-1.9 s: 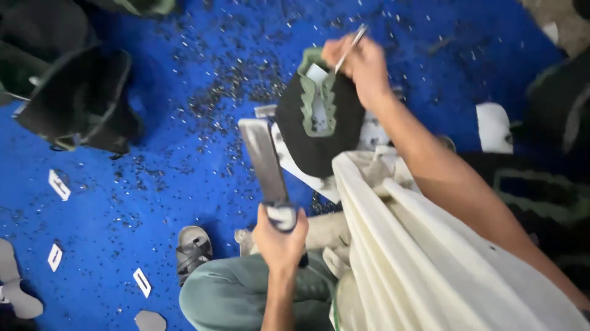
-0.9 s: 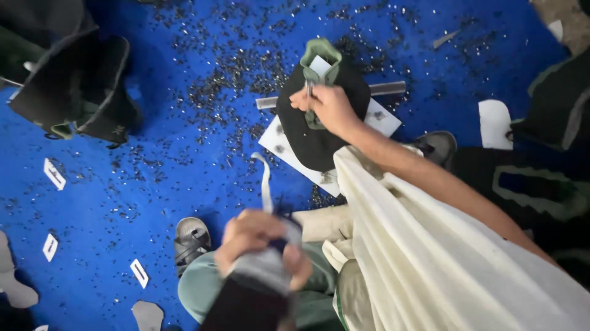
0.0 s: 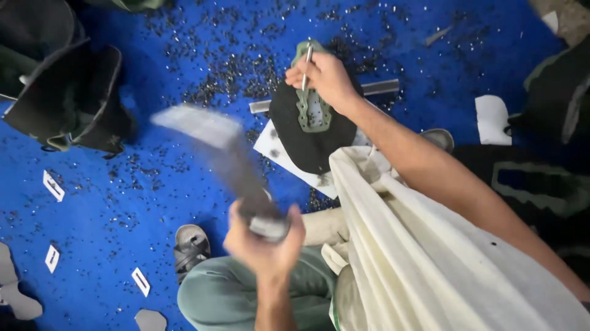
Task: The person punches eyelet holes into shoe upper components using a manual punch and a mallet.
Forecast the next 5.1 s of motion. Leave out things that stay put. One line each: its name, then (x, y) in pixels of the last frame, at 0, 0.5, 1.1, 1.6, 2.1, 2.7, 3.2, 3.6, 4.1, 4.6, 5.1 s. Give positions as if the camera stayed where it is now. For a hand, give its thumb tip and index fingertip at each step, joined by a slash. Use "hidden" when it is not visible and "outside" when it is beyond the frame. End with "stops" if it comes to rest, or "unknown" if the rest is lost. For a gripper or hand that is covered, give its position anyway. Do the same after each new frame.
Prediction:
metal hole punch: (307, 66) (309, 42) (350, 53) (484, 59) hidden hidden hidden (354, 109) (325, 94) (323, 108) (328, 85)
flat metal bar mallet with wrapped handle: (242, 179) (256, 159) (284, 210) (296, 225) (296, 225) (296, 225) (296, 225) (296, 225) (294, 229) (266, 282) (265, 241)
black shoe upper with green trim: (313, 110) (313, 110) (313, 110) (339, 62) outside stops
black shoe upper with green trim: hidden hidden hidden hidden outside (307, 2) (314, 96) (316, 102) stops
left hand: (294, 206)/(263, 201) (292, 189)/(273, 192) (303, 245)/(281, 238) (307, 65)/(291, 54) (290, 104)/(276, 79) (274, 7)/outside (308, 155)/(319, 129) (318, 184)/(320, 161) (301, 260)/(280, 228) (306, 264)/(262, 243) (302, 227)/(274, 225)
right hand: (302, 59)/(295, 66) (300, 44)/(299, 52) (345, 46)/(331, 53) (479, 61)/(475, 49) (396, 109)/(387, 95) (317, 27)/outside (353, 131)/(334, 117) (346, 112)/(337, 107) (321, 103)/(319, 105) (318, 111)/(305, 104) (321, 82)/(318, 86)

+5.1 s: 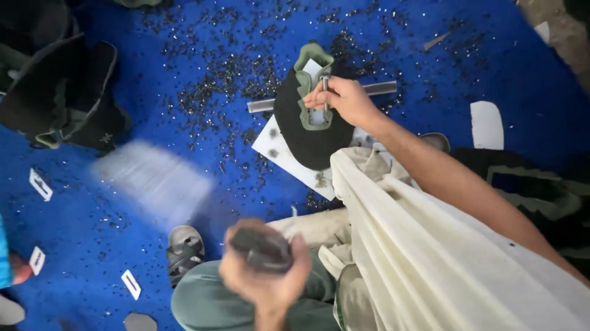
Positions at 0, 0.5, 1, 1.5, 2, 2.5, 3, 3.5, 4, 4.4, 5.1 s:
metal hole punch: (325, 94) (329, 76) (328, 63) (333, 60) (314, 79) (298, 96) (305, 85) (301, 81) (304, 78) (310, 74) (321, 68)
flat metal bar mallet with wrapped handle: (261, 250) (267, 170) (285, 157) (295, 158) (296, 135) (178, 282) (272, 174) (267, 167) (267, 164) (290, 149) (276, 181)
left hand: (299, 236)/(270, 233) (306, 207)/(284, 202) (312, 194)/(292, 188) (319, 191)/(301, 180) (312, 167)/(294, 163) (290, 268)/(258, 257) (303, 211)/(282, 207) (299, 201)/(280, 200) (298, 194)/(280, 192) (305, 185)/(285, 179) (302, 215)/(280, 202)
right hand: (319, 91)/(316, 94) (325, 72)/(321, 84) (320, 68)/(316, 76) (322, 69)/(319, 76) (316, 76)/(305, 69) (292, 104)/(290, 106) (300, 96)/(300, 101) (294, 89)/(287, 95) (296, 84)/(286, 84) (297, 89)/(287, 86) (305, 74)/(300, 72)

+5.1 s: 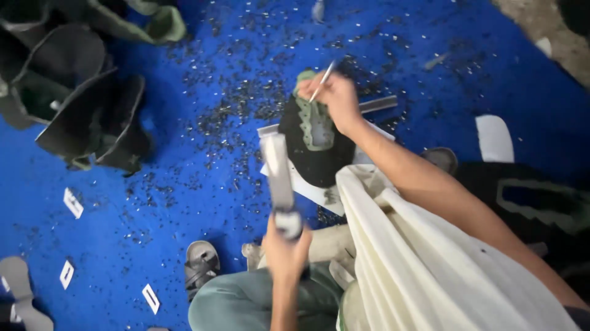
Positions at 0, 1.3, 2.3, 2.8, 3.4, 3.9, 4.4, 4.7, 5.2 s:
metal hole punch: (322, 83) (523, 37) (334, 138) (335, 140) (336, 141) (319, 120) (312, 132) (332, 106) (322, 109)
flat metal bar mallet with wrapped handle: (281, 191) (304, 236) (304, 236) (304, 236) (304, 236) (304, 244) (248, 308) (300, 193) (310, 174)
black shoe upper with green trim: hidden hidden (271, 140) (288, 58) (310, 127) stops
left hand: (306, 224)/(285, 211) (312, 170)/(312, 158) (266, 164)/(260, 153) (256, 83)/(263, 61) (329, 206)/(321, 176) (317, 271)/(286, 240) (283, 281)/(243, 275) (317, 223)/(297, 214) (321, 211)/(298, 199)
right hand: (307, 89)/(303, 87) (539, 46)/(538, 37) (324, 148)/(326, 135) (337, 43)/(312, 32) (342, 139)/(332, 131) (314, 127)/(312, 125) (313, 133)/(297, 128) (321, 113)/(318, 120) (316, 131)/(304, 128)

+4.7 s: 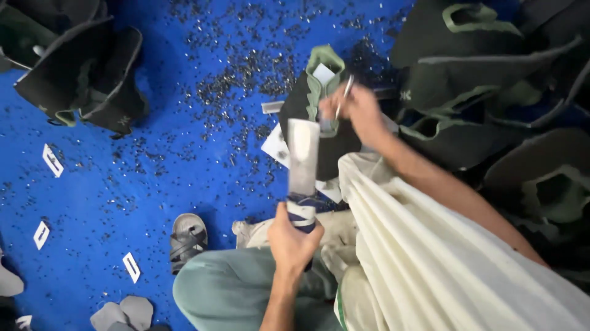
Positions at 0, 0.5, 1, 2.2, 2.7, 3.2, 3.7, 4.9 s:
metal hole punch: (344, 97) (333, 98) (323, 100) hidden (306, 104) (309, 95) (312, 93) (316, 64)
flat metal bar mallet with wrapped handle: (301, 184) (313, 166) (295, 204) (313, 127) (227, 302) (261, 175) (274, 164) (251, 179)
left hand: (317, 216)/(298, 205) (322, 204)/(299, 189) (317, 193)/(295, 181) (319, 172)/(300, 160) (275, 271)/(237, 251) (300, 212)/(277, 212) (303, 199)/(283, 196) (295, 211)/(271, 204)
right hand: (331, 103)/(327, 110) (325, 121)/(312, 116) (323, 101)/(314, 102) (320, 85)/(314, 76) (299, 113)/(295, 114) (303, 101)/(304, 105) (304, 101)/(297, 103) (315, 57)/(306, 61)

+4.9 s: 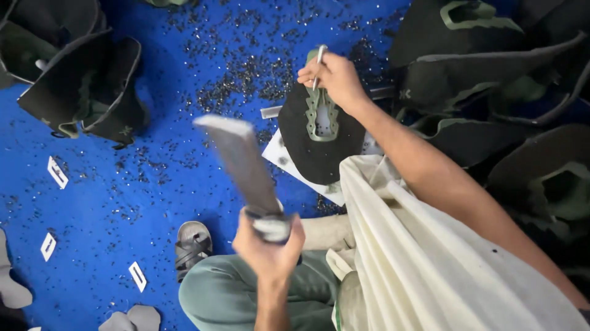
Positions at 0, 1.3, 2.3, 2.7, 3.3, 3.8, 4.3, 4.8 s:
metal hole punch: (318, 67) (539, 59) (486, 69) (471, 72) (388, 101) (381, 30) (374, 94) (370, 140)
flat metal bar mallet with wrapped handle: (254, 184) (291, 230) stops
black shoe upper with green trim: hidden (480, 85) (286, 118) (304, 98) (316, 99) (303, 42) (319, 119) (320, 119)
black shoe upper with green trim: hidden (501, 21) (486, 40) (485, 21) stops
left hand: (297, 215)/(273, 209) outside (330, 179)/(323, 164) (334, 173)/(334, 155) (338, 178)/(348, 155) (252, 52)/(236, 45) (302, 174)/(318, 144) (312, 174)/(307, 161)
right hand: (316, 60)/(308, 64) (516, 53)/(524, 52) (520, 73)/(528, 72) (452, 77)/(445, 91) (373, 111)/(359, 98) (344, 56)/(351, 30) (371, 140)/(343, 118) (370, 145)/(348, 132)

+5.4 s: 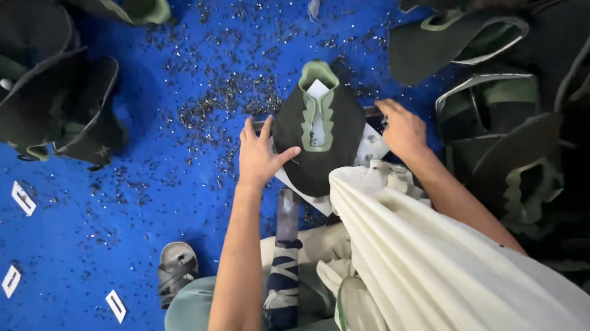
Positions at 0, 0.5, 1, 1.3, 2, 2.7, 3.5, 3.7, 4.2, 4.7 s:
metal hole punch: (384, 122) (352, 122) (326, 132) (324, 139) (332, 129) (334, 103) (323, 100) (323, 109) (318, 97) (306, 126)
flat metal bar mallet with wrapped handle: (286, 250) (286, 250) (293, 252) (287, 260) (284, 207) (283, 192) (273, 297) (304, 174) (258, 295) (248, 227)
left hand: (299, 151)/(268, 116) (295, 237)/(265, 207) (311, 277)/(276, 243) (309, 293)/(273, 257) (309, 246)/(290, 239) (312, 230)/(293, 225) (312, 252)/(276, 248) (320, 210)/(300, 196) (293, 258)/(275, 251) (298, 256)/(274, 249)
right hand: (393, 124)/(377, 103) (344, 123)/(338, 121) (320, 142)/(319, 143) (320, 147)/(313, 144) (326, 129)/(322, 135) (323, 107)/(320, 112) (320, 109)/(316, 111) (320, 110)/(316, 110) (314, 103)/(310, 99) (301, 125)/(296, 129)

